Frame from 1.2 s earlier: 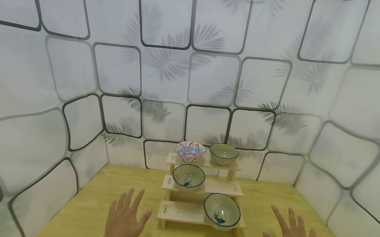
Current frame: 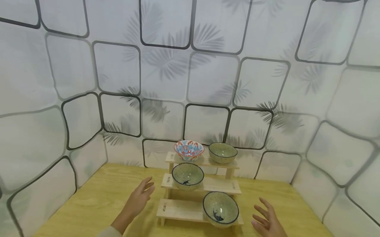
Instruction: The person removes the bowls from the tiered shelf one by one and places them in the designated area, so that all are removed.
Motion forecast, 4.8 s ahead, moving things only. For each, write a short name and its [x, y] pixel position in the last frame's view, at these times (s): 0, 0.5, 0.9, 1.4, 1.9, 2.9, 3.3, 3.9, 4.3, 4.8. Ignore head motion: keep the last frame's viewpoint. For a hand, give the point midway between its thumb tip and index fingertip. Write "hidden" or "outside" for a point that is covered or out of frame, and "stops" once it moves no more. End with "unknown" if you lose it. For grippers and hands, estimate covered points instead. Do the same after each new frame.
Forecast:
green bowl with blue rim: [221, 210] [221, 210] [221, 210] [221, 210] [221, 210] [219, 209] [220, 209] [218, 209] [217, 209] [213, 209]
left hand: [154, 180] [158, 176] [159, 174] [161, 175] [163, 175] stops
right hand: [254, 206] [246, 207] [240, 207] [232, 209] [230, 215] [229, 220] [228, 220] [227, 220] [226, 220] [223, 222]

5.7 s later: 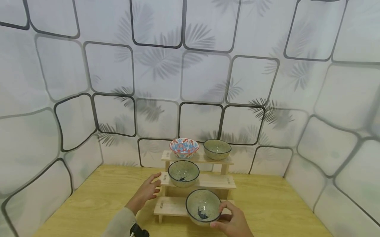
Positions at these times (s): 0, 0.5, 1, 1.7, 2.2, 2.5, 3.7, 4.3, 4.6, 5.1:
green bowl with blue rim: [204, 207] [200, 209] [195, 211] [189, 216] [184, 219] [180, 220] [169, 227] [164, 227] stops
right hand: [214, 218] [211, 219] [207, 221] [202, 224] [198, 227] [196, 230] [186, 235] [181, 235] [180, 234] [179, 226]

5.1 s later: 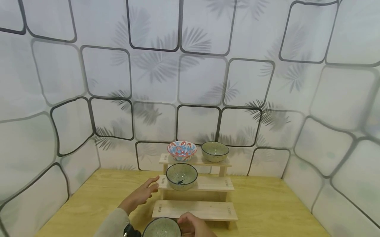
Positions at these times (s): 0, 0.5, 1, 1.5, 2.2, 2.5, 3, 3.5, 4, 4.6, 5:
green bowl with blue rim: [182, 176] [182, 176] [182, 176] [182, 176] [181, 176] [181, 176] [182, 176] [184, 178] [187, 180] [189, 185] [192, 188]
right hand: [177, 229] [184, 207] [191, 190] [196, 179] [190, 180] [189, 182] [189, 183] [191, 186] [195, 189] [199, 193] [202, 198]

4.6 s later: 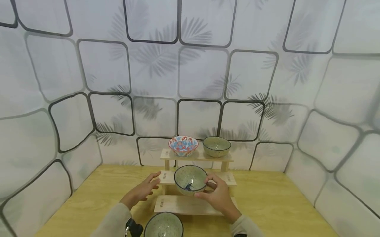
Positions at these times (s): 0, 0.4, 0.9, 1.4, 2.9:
green bowl with blue rim: [191, 180] [193, 184] [195, 189] [197, 198] [201, 221]
right hand: [200, 189] [203, 194] [205, 200] [208, 210] [216, 232]

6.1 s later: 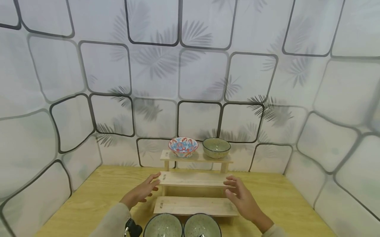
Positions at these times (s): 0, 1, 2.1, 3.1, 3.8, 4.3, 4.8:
green bowl with blue rim: [216, 148] [216, 148] [217, 148] [219, 157] [220, 165] [222, 169] [224, 178]
right hand: [226, 184] [225, 152] [220, 152] [224, 165] [226, 174] [229, 178] [232, 188]

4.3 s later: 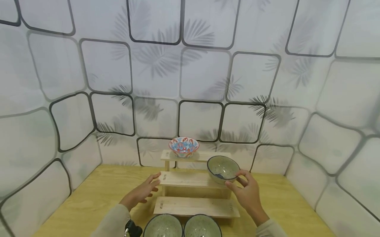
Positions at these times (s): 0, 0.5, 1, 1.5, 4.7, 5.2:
green bowl with blue rim: [223, 170] [225, 179] [228, 189] [230, 198] hidden hidden
right hand: [230, 179] [233, 189] [235, 199] [239, 209] unknown

